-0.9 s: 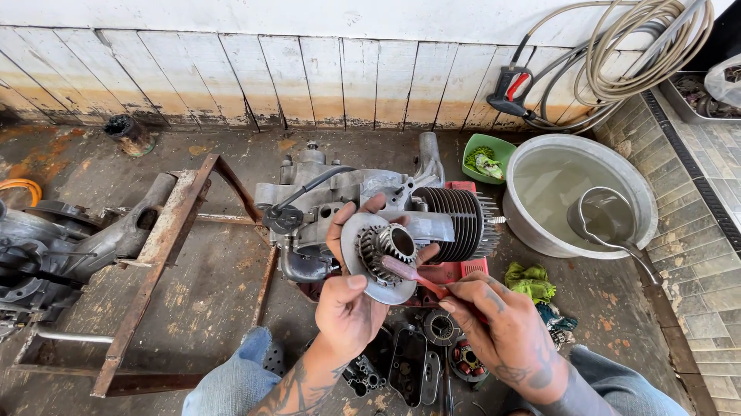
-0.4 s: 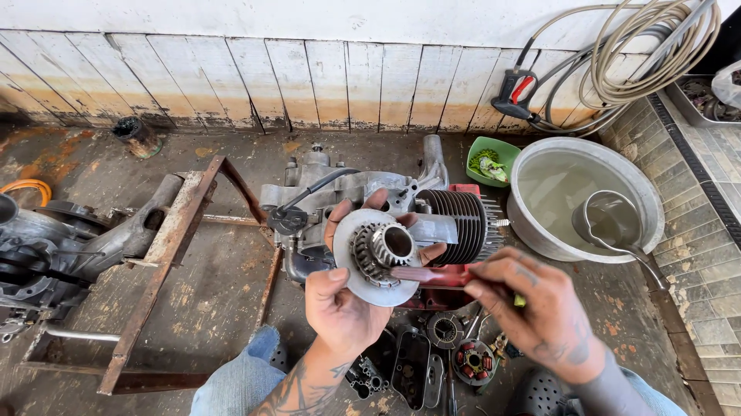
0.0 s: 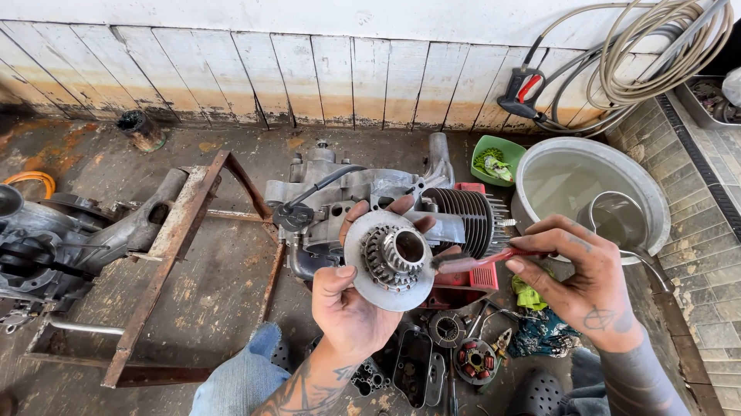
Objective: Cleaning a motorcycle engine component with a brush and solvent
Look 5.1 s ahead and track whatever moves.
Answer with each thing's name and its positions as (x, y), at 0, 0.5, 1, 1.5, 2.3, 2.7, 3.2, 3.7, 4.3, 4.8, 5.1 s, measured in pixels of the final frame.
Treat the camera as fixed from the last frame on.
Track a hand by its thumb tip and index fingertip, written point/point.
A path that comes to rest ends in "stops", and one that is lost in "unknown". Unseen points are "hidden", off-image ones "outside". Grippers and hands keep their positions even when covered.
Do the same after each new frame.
red toothbrush: (486, 260) (481, 266) (485, 270) (485, 273) (481, 280) (479, 279) (476, 287) (473, 280) (467, 284) (466, 285) (464, 291)
left hand: (350, 273)/(366, 199) (350, 267)/(370, 201) (352, 269)/(367, 205) (380, 297)/(361, 265) (380, 303)/(362, 223) (399, 247)/(378, 178) (375, 299)/(387, 256) (377, 288)/(372, 224) (383, 280)/(360, 216) (388, 279)/(360, 214) (391, 281)/(362, 215)
right hand: (510, 268)/(512, 249) (509, 274)/(513, 254) (514, 278)/(515, 257) (514, 281)/(514, 259) (508, 283)/(512, 262) (510, 282)/(514, 262) (505, 287)/(510, 265) (507, 280)/(516, 262) (504, 281)/(514, 265) (502, 282)/(511, 268) (500, 285)/(509, 270)

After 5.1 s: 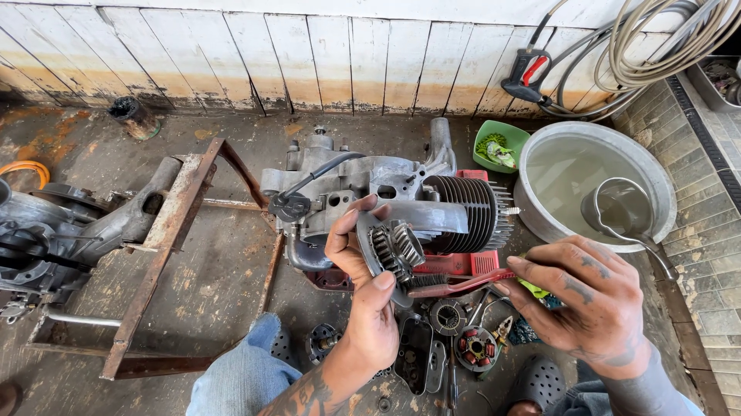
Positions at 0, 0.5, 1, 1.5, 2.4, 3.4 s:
metal clutch gear with round plate: (388, 254) (387, 254) (393, 254) (407, 268) (417, 295) (371, 284)
red toothbrush: (465, 285) (469, 280) (478, 268) (480, 273) (489, 266) (463, 292)
left hand: (389, 279)/(358, 208) (388, 277)/(359, 207) (402, 279)/(372, 211) (417, 296)/(389, 215) (443, 339)/(426, 266) (414, 311)/(341, 309)
right hand: (503, 279)/(513, 265) (506, 279)/(515, 262) (513, 272)/(521, 253) (517, 275)/(524, 258) (524, 277)/(528, 257) (477, 304)/(483, 302)

